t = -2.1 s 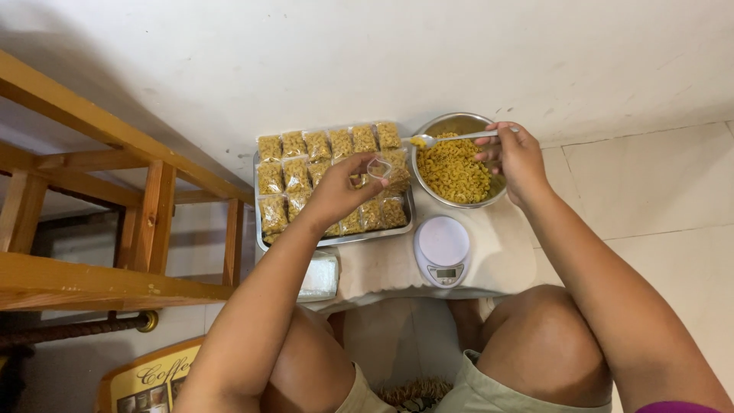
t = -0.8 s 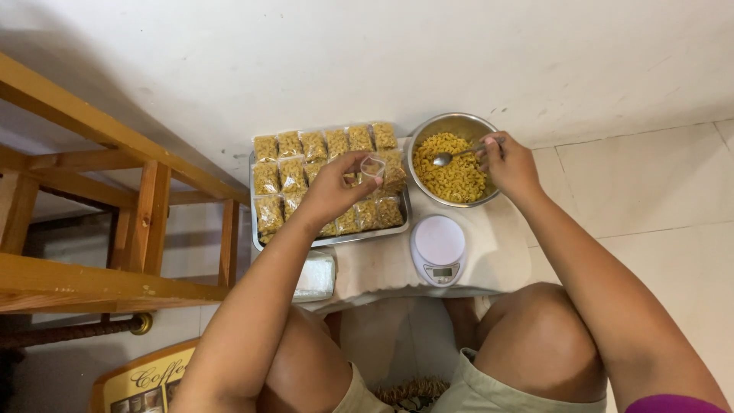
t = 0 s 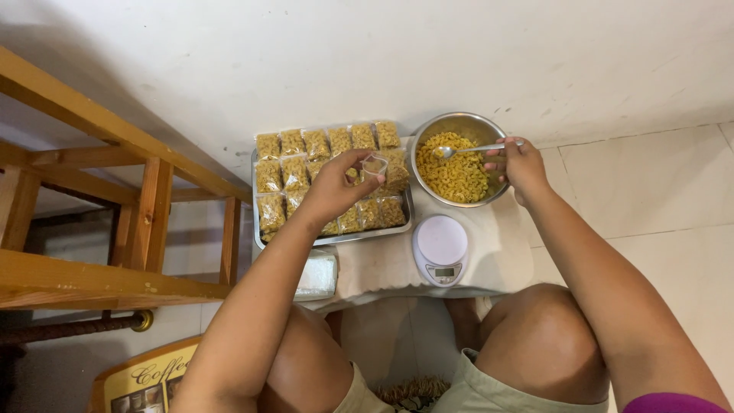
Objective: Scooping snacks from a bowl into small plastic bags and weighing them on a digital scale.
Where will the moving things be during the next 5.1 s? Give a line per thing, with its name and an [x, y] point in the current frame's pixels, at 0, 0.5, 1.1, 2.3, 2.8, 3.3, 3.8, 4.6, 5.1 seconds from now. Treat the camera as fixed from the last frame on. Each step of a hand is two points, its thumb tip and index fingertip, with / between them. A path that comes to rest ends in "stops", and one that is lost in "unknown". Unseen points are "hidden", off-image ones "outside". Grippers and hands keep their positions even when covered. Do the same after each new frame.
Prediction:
long metal spoon: [477, 149] [454, 133] [429, 142] [477, 150] [479, 143] [455, 130] [430, 144] [465, 153] [475, 152]
right hand: [511, 140]/[499, 144] [496, 123]/[480, 125] [464, 144]/[451, 141] [507, 141]/[495, 145] [512, 136]/[499, 139] [500, 120]/[482, 122] [466, 136]/[452, 138] [486, 147]/[475, 149] [507, 143]/[494, 147]

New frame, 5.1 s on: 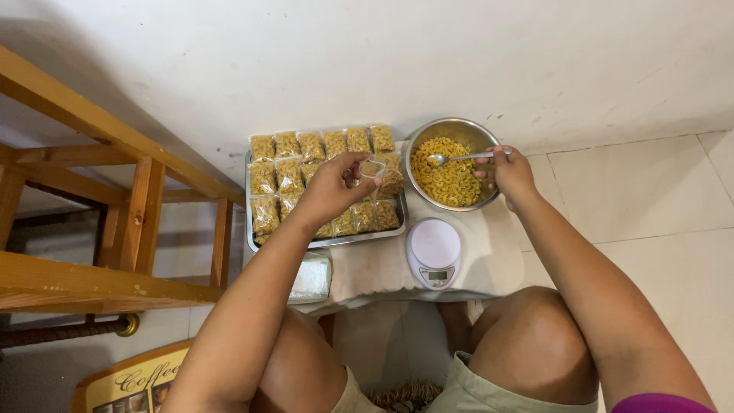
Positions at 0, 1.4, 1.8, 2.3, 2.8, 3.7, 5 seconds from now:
long metal spoon: [468, 157] [440, 138] [427, 149] [462, 149] [467, 156] [466, 139] [470, 152]
right hand: [499, 148]/[487, 153] [486, 124]/[468, 128] [463, 145]/[450, 147] [486, 141]/[477, 143] [495, 147]/[482, 150] [505, 132]/[489, 134] [499, 142]/[487, 146]

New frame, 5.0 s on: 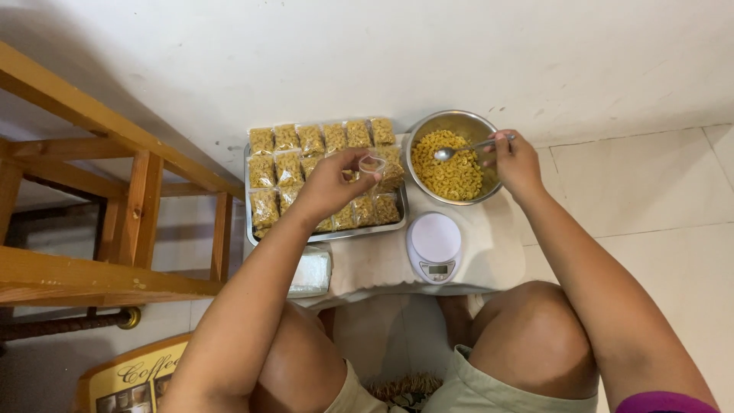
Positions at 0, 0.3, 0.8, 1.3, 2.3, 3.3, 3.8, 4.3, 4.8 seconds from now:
long metal spoon: [471, 146] [464, 153] [473, 149] [465, 128] [464, 131] [474, 145] [457, 129] [424, 141] [468, 134]
right hand: [501, 135]/[489, 139] [492, 144]/[480, 147] [505, 140]/[493, 143] [506, 119]/[490, 121] [499, 123]/[485, 125] [507, 137]/[494, 140] [499, 121]/[483, 123] [460, 139]/[447, 137] [500, 125]/[488, 128]

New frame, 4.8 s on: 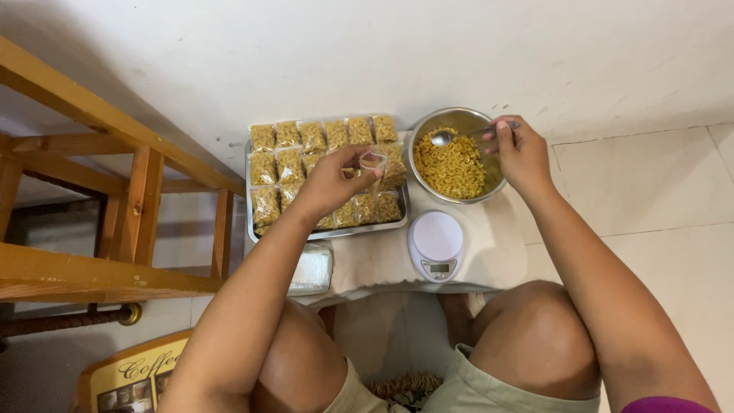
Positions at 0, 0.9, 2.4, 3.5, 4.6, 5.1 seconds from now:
long metal spoon: [471, 132] [467, 151] [464, 149] [454, 128] [465, 157] [456, 180]
small clear zip bag of snacks: [372, 166] [371, 168] [372, 167] [374, 169] [366, 173] [385, 192]
left hand: [379, 175]/[374, 152] [376, 174]/[372, 152] [378, 175]/[374, 153] [380, 175]/[377, 153] [361, 178]/[359, 141] [381, 193]/[400, 168]
right hand: [504, 123]/[491, 126] [496, 142]/[485, 145] [496, 142]/[485, 144] [497, 119]/[480, 121] [479, 168]/[465, 158] [467, 209]/[460, 187]

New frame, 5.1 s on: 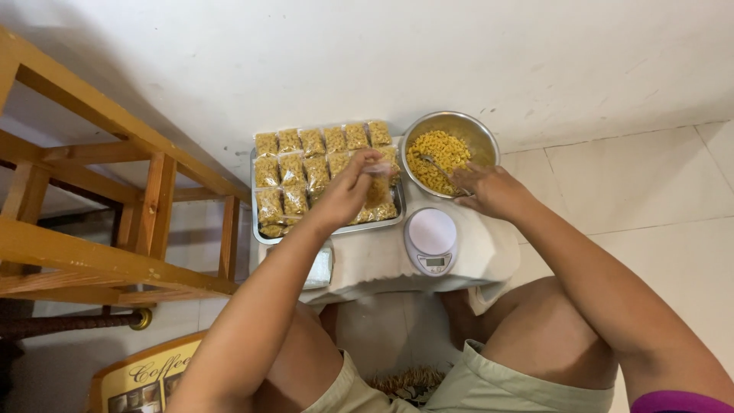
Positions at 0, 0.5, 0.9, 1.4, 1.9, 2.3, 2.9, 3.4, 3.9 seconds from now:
small clear zip bag of snacks: [377, 184] [412, 204] [420, 228] [435, 237] stops
left hand: [374, 184]/[390, 161] [405, 192]/[427, 167] [415, 216]/[418, 212] [374, 217]/[378, 207] [331, 215]/[335, 204] [316, 220]/[320, 210] [321, 216]/[323, 208] [322, 216]/[325, 209] [349, 220]/[350, 206]
right hand: [458, 203]/[451, 184] [417, 209]/[417, 193] [425, 219]/[423, 213] [437, 227]/[434, 221] [456, 224]/[452, 209] [468, 222]/[458, 218] [492, 213]/[490, 212] [465, 222]/[463, 208] [441, 223]/[441, 223]

